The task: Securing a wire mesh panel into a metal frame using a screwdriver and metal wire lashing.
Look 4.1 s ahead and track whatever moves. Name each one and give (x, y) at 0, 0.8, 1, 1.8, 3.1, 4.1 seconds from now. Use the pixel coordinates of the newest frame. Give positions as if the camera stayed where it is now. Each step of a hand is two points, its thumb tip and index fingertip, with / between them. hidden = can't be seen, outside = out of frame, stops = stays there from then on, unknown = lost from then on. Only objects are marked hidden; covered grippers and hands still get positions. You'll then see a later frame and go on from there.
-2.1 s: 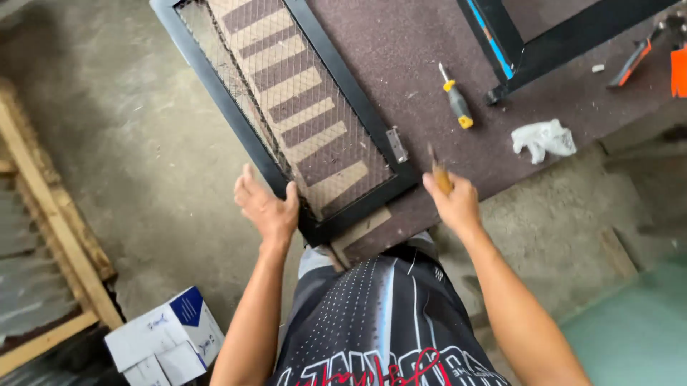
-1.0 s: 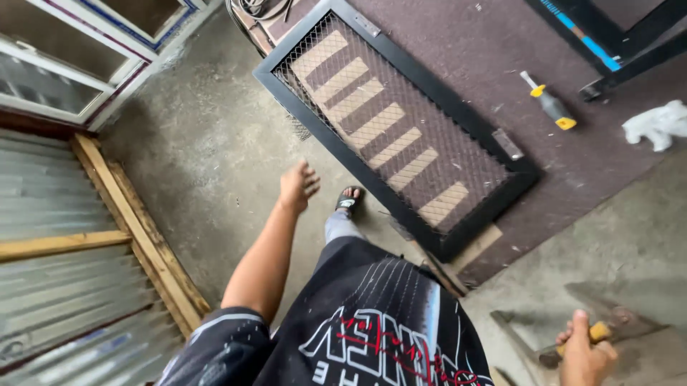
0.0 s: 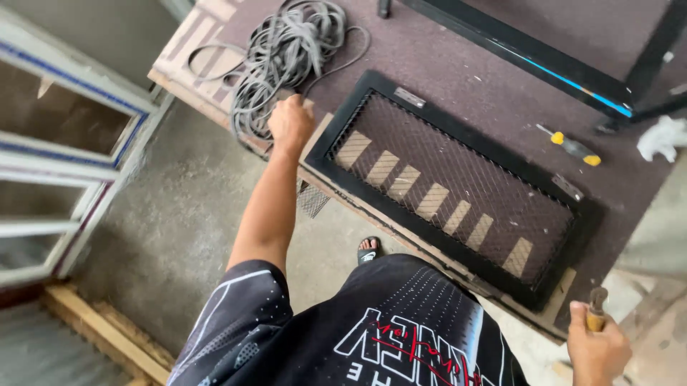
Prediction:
wooden-handled spline roller: (595, 320) (596, 385) outside outside (601, 280) (585, 293)
gray rubber spline cord: (284, 62) (316, 61) (337, 71) (395, 140) (497, 243) (505, 268)
left hand: (310, 106)/(304, 108) (315, 116)/(306, 112) (361, 108)/(354, 114) (469, 159)/(467, 160) (531, 255)/(516, 245) (531, 283)/(523, 269)
right hand: (576, 306)/(585, 314) (581, 363)/(589, 372) outside outside (576, 284)/(592, 281) (567, 287)/(565, 290)

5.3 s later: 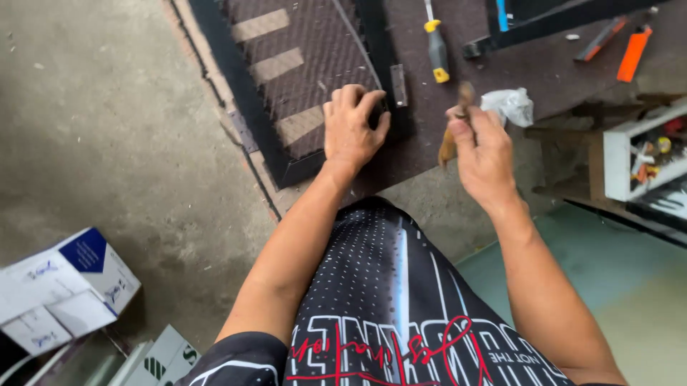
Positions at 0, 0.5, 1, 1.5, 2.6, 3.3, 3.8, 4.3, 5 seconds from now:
wooden-handled spline roller: (452, 137) (444, 146) (444, 137) (426, 118) (426, 114) (428, 107) (461, 188) (429, 124) (420, 109)
gray rubber spline cord: (357, 41) outside (378, 16) outside outside outside outside (365, 1) (385, 23)
left hand: (386, 116)/(381, 95) (405, 108)/(401, 100) (410, 101)/(404, 83) (414, 98)/(410, 86) (420, 100)/(414, 82) (421, 100)/(411, 82) (404, 103)/(398, 81) (406, 133)/(408, 99) (405, 122)/(406, 97)
right hand: (450, 126)/(447, 117) (453, 144)/(442, 155) (443, 123)/(430, 132) (422, 116)/(427, 126) (419, 109)/(429, 117) (417, 106)/(428, 109) (453, 181)/(451, 191) (428, 119)/(428, 131) (408, 110)/(427, 115)

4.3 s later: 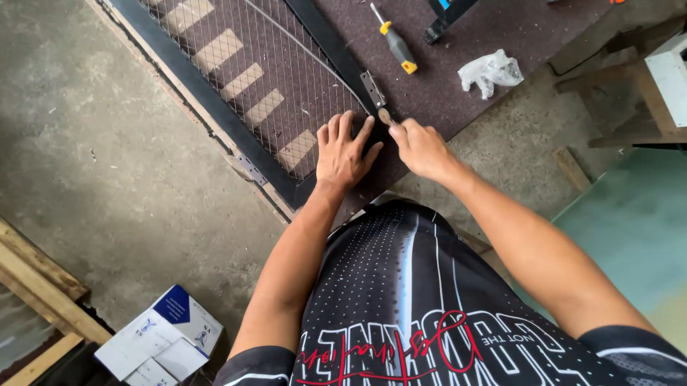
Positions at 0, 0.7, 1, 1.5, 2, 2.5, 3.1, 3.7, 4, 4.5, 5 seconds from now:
wooden-handled spline roller: (399, 132) (388, 121) (383, 125) (384, 120) (382, 130) (460, 185) (420, 152) (395, 112) (395, 114) (393, 109) (391, 101)
gray rubber spline cord: (306, 51) (330, 61) (284, 21) (277, 6) (260, 1) (298, 35) (326, 56) (321, 34) (323, 31) (332, 24) (344, 24)
left hand: (380, 146)/(371, 116) (375, 136)/(368, 115) (370, 140)/(372, 124) (373, 143)/(373, 126) (376, 136)/(377, 125) (382, 139)/(369, 120) (379, 134)/(373, 106) (344, 66)/(334, 70) (343, 56)/(342, 50) (335, 39)/(326, 32) (343, 33)/(333, 28)
right hand: (395, 128)/(403, 138) (377, 125)/(398, 124) (373, 125)/(390, 126) (372, 125)/(389, 126) (377, 124)/(393, 125) (451, 182)/(461, 190) (419, 153)/(425, 160) (389, 113)/(401, 120) (387, 119)/(402, 123) (385, 113)/(403, 118) (382, 106)/(401, 109)

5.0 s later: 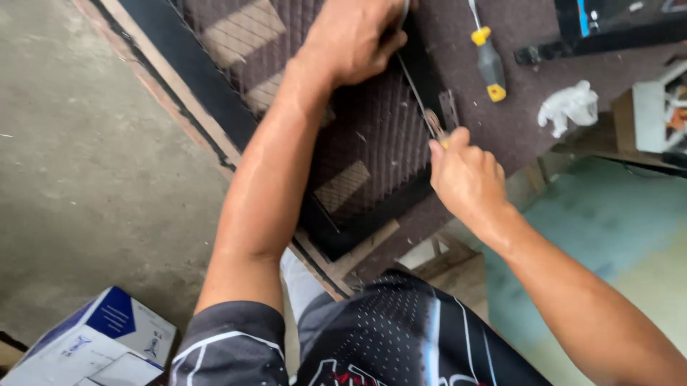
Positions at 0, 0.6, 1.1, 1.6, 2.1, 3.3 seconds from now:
wooden-handled spline roller: (445, 143) (450, 173) (437, 142) (421, 108) (425, 116) (434, 100)
gray rubber spline cord: (405, 21) (396, 9) outside hidden hidden hidden
left hand: (400, 34)/(387, 24) (389, 34)/(395, 11) (388, 25)/outside (388, 20)/outside (397, 26)/outside outside
right hand: (433, 148)/(455, 154) (435, 161)/(456, 163) (423, 138)/(442, 143) (411, 107)/(429, 117) (415, 110)/(433, 120) (418, 112)/(440, 119)

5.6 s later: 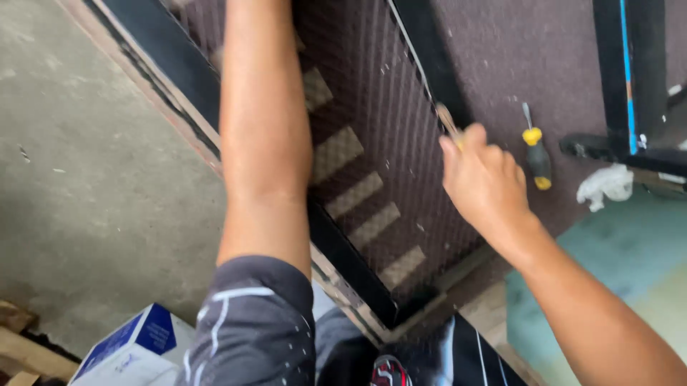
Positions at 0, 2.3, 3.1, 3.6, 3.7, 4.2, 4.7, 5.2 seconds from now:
wooden-handled spline roller: (457, 139) outside outside (501, 231) (535, 232) (581, 183) (597, 168) (614, 152)
yellow and gray screwdriver: (537, 155) (537, 155) (537, 155) (537, 155) (537, 155) (537, 155) (558, 84) (558, 245)
right hand: (443, 134)/(468, 140) outside outside (497, 231)/(514, 240) (524, 234)/(531, 243) (560, 194)/(592, 170) (539, 106)/(579, 81) (565, 254)/(558, 236)

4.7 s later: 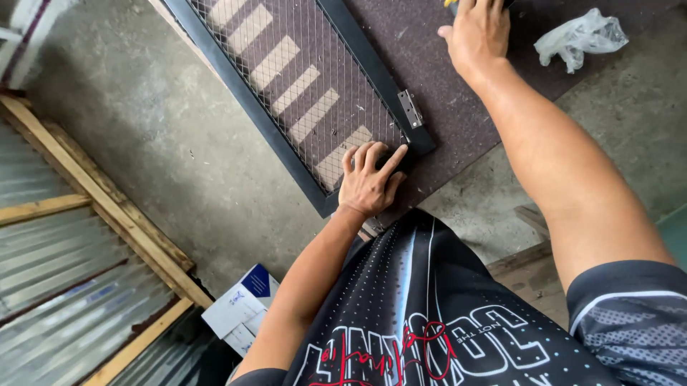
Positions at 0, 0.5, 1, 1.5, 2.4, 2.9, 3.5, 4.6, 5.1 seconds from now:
wooden-handled spline roller: (478, 62) (487, 39) stops
yellow and gray screwdriver: (455, 4) (458, 150) (444, 142) (438, 147) (445, 145) (442, 147) (438, 150) (462, 20) outside
right hand: (438, 31)/outside (448, 152)/(449, 139) (439, 152)/(437, 141) (434, 156)/(430, 144) (440, 154)/(433, 143) (435, 159)/(428, 149) (428, 157)/(426, 151) (436, 59)/(449, 9) (392, 72)/(402, 43)

